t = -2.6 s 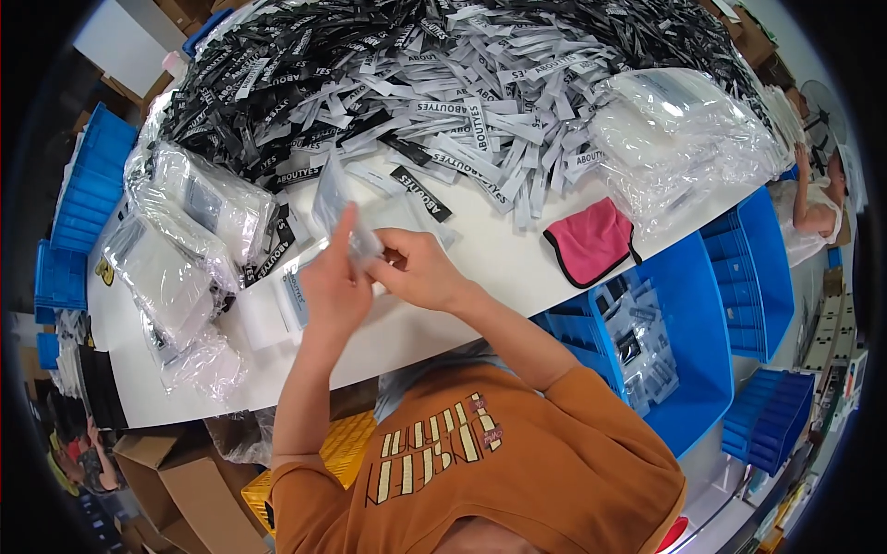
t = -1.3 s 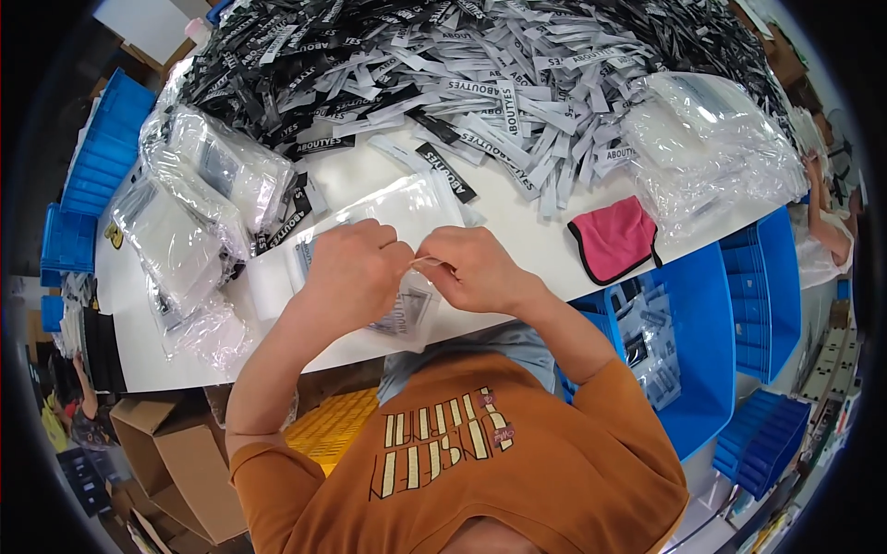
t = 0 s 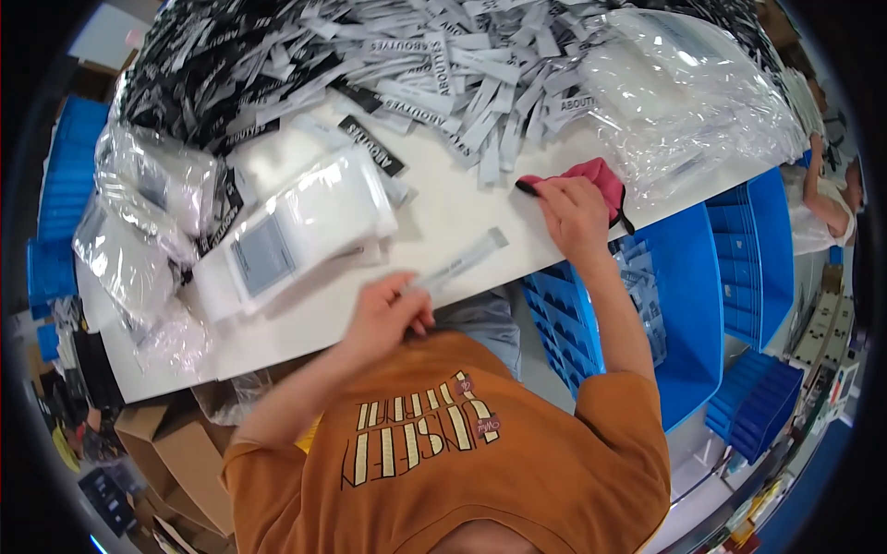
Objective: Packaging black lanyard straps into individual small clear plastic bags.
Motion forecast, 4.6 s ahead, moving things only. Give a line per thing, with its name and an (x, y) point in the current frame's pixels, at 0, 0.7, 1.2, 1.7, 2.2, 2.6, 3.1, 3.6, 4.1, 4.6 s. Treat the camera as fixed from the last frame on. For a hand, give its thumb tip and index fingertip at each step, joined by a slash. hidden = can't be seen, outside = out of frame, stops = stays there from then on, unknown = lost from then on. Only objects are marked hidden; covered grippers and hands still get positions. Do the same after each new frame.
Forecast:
pink and dark gray cloth: (588, 190) (508, 232) (498, 225) (488, 221) (472, 213) (512, 181) (508, 190) (509, 198) (465, 224) (515, 207)
gray printed strap: (460, 263) (455, 280) (456, 276) (458, 275) (455, 283) (455, 272) (456, 274) (469, 261) (471, 286) (483, 264)
left hand: (421, 284)/(427, 280) (440, 309)/(458, 315) (443, 309)/(461, 317) (444, 308)/(462, 314) (442, 309)/(460, 314) (440, 308)/(460, 312) (440, 308)/(458, 314) (447, 308)/(462, 313) (465, 297)/(483, 304) (469, 298)/(487, 305)
right hand: (543, 202)/(541, 187) (473, 250)/(463, 245) (465, 247)/(463, 245) (490, 192)/(492, 187) (538, 231)/(530, 202) (568, 144)/(552, 139) (569, 169)/(559, 154) (561, 183)/(553, 173) (481, 260)/(493, 251) (573, 180)/(551, 177)

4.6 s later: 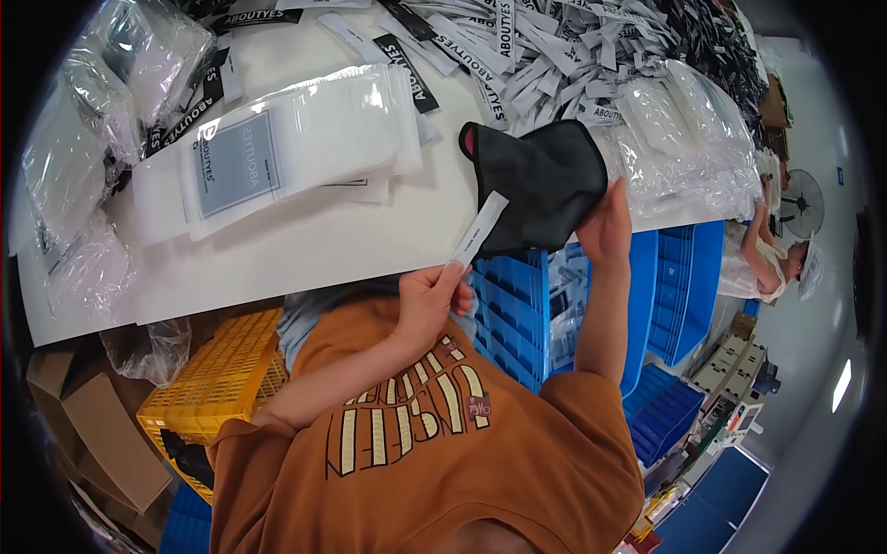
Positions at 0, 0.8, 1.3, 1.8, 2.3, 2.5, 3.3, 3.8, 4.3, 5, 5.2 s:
pink and dark gray cloth: (535, 186) (498, 154) (516, 166) (496, 177) (504, 159) (522, 175) (553, 179) (489, 202) (450, 216) (436, 200) (459, 179)
gray printed strap: (478, 231) (475, 241) (485, 230) (466, 254) (481, 242) (484, 231) (484, 232) (563, 182) (499, 150) (387, 110) (447, 158)
left hand: (457, 263)/(471, 273) (460, 260)/(472, 278) (461, 262)/(474, 274) (460, 263)/(470, 280) (463, 264)/(473, 274) (462, 265)/(473, 269) (452, 263)/(468, 268) (483, 221)/(476, 219) (436, 224)/(416, 225) (411, 132)/(426, 111) (425, 191)/(433, 121)
right hand: (592, 179)/(569, 169) (498, 214)/(492, 209) (538, 177)/(531, 178) (494, 225)/(492, 223) (508, 201)/(510, 197) (553, 183)/(545, 182) (583, 196)/(583, 170) (470, 202)/(472, 194) (471, 244)/(461, 197) (419, 207)/(423, 164) (423, 201)/(433, 163)

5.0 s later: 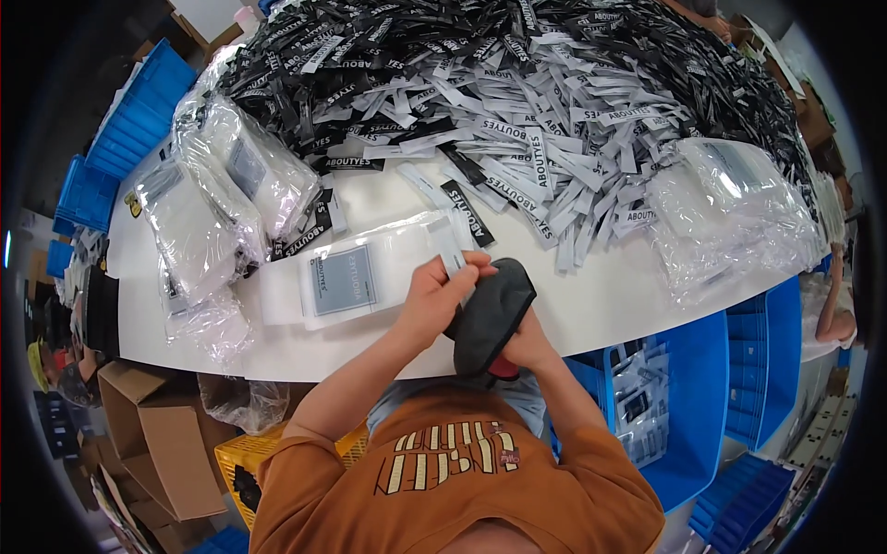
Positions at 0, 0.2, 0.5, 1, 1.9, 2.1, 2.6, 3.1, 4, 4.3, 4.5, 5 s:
pink and dark gray cloth: (493, 316) (511, 299) (567, 276) (530, 298) (521, 289) (504, 293) (531, 291) (546, 278) (516, 295) (520, 298) (552, 289) (530, 295)
gray printed strap: (449, 249) (500, 283) (501, 326) (482, 313) (449, 289) (466, 308) (460, 315) (464, 326) (452, 346) (472, 322) (444, 301) (486, 336)
gray printed strap: (423, 186) (423, 186) (423, 186) (433, 194) (481, 260) (492, 271) (485, 284) (492, 300) (468, 275) (492, 302) (482, 262) (512, 292)
left hand: (466, 266)/(479, 247) (482, 309)/(487, 253) (471, 347)/(491, 296) (411, 191)/(422, 180) (476, 303)/(481, 308) (464, 312)/(469, 312) (475, 318)/(487, 312) (476, 332)/(492, 331) (447, 276)/(488, 280) (481, 317)/(479, 330) (476, 313)/(479, 323) (489, 335)/(479, 337)
right hand: (480, 322)/(483, 288) (482, 317)/(490, 286) (567, 272)/(563, 254) (529, 287)/(535, 264) (514, 281)/(517, 256) (474, 303)/(482, 275) (543, 273)/(535, 257) (549, 260)/(543, 246) (497, 295)/(495, 278) (508, 289)/(507, 272) (551, 274)/(547, 259) (532, 271)/(531, 257)

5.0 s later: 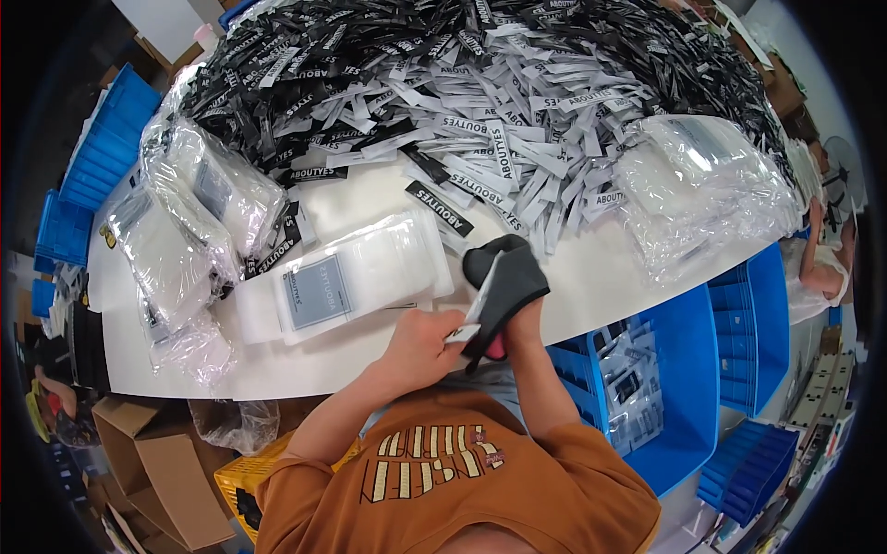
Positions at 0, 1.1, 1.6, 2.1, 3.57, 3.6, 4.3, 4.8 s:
pink and dark gray cloth: (504, 288) (580, 239) (577, 225) stops
gray printed strap: (462, 334) (306, 213) (388, 248) (340, 192) stops
gray printed strap: (485, 287) (380, 234) (406, 233) hidden hidden hidden hidden hidden
black printed strap: (439, 209) (439, 209) (439, 209) (432, 195) (404, 262) (407, 250) (404, 246) hidden
small clear plastic bag: hidden hidden (345, 279) (360, 272) (360, 228) (357, 221) (354, 155) (359, 181)
left hand: (467, 332)/(457, 335) (331, 202)/(347, 200) (406, 244)/(406, 240) (381, 319)/(372, 272) (382, 274)/(388, 260) (383, 270)/(389, 256) (347, 226)/(358, 182) (372, 250)/(390, 210)
right hand: (504, 264)/(502, 250) (573, 249)/(580, 224) (424, 259)/(425, 231) (445, 206)/(449, 191) (381, 279)/(388, 262) (384, 278)/(391, 258) (395, 243)/(413, 228) (380, 237)/(374, 233)

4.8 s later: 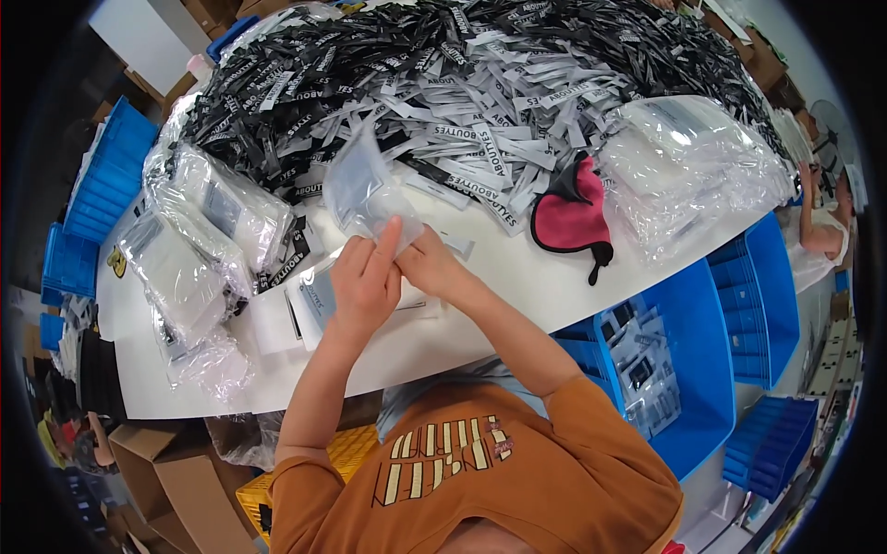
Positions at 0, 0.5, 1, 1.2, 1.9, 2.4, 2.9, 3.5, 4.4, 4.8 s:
black printed strap: hidden hidden hidden (368, 314) (421, 343) hidden hidden hidden hidden hidden
small clear plastic bag: (363, 188) (357, 208) (388, 274) (373, 304) (432, 335) hidden hidden hidden hidden hidden
black and gray strap pair: hidden hidden hidden hidden hidden hidden (429, 165) (498, 184) (419, 259) (413, 278)
small clear plastic bag: hidden hidden hidden hidden (376, 265) (376, 265) (362, 274) (361, 272) (354, 246) (398, 229)
left hand: (380, 252)/(394, 213) (383, 270)/(387, 217) (373, 267)/(379, 240) (386, 261)/(381, 271) (403, 305)/(389, 303) (360, 322)/(356, 281) (353, 315)/(353, 287) (363, 310)/(357, 275) (396, 272)/(401, 250) (393, 253)/(391, 228)
right hand: (386, 240)/(380, 238) (394, 260)/(392, 260) (406, 277)/(399, 278) (412, 270)/(407, 273) (461, 299)/(460, 292) (542, 223)/(542, 207) (441, 168)/(448, 164) (466, 191)/(464, 201) (406, 275)/(406, 258) (414, 283)/(417, 272)

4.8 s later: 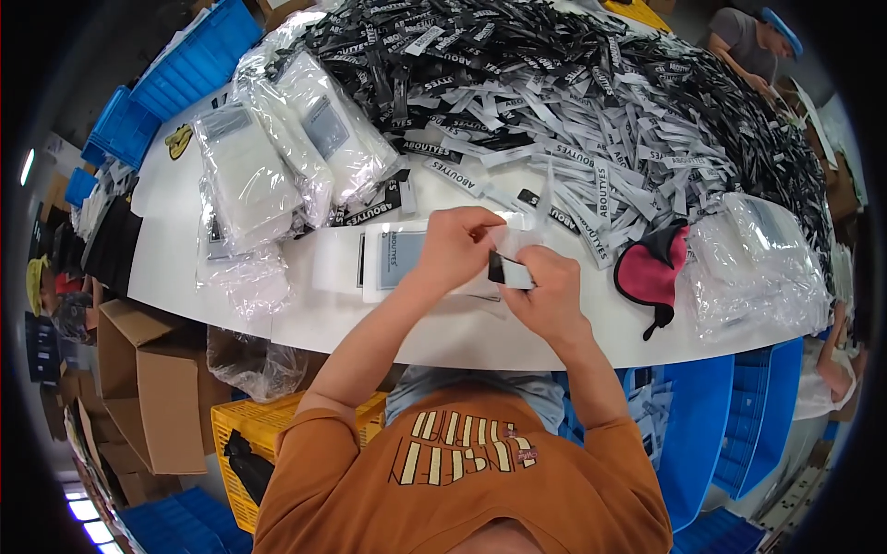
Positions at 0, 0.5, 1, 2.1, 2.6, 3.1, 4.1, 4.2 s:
black and gray strap pair: (510, 271) (502, 238) hidden (450, 315) (504, 353) hidden hidden hidden
small clear plastic bag: (524, 222) (511, 166) (482, 197) (461, 304) (514, 342) hidden hidden hidden
black printed strap: (550, 211) (550, 211) (550, 211) (550, 211) (550, 211) (550, 211) (546, 165) (562, 205)
small clear plastic bag: hidden hidden hidden hidden (462, 249) (462, 249) (415, 226) (422, 222)
left hand: (495, 240)/(503, 217) (485, 226)/(511, 188) (474, 254)/(501, 211) (479, 261)/(469, 265) (467, 299)/(458, 292) (436, 297)/(450, 262) (412, 252)/(414, 243) (417, 239)/(421, 225)
right hand: (508, 277)/(517, 268) (497, 248)/(510, 230) (488, 245)/(491, 246) (497, 279)/(495, 282) (553, 324)/(555, 321) (605, 264)/(605, 246) (524, 182)/(532, 178) (541, 202)/(548, 206)

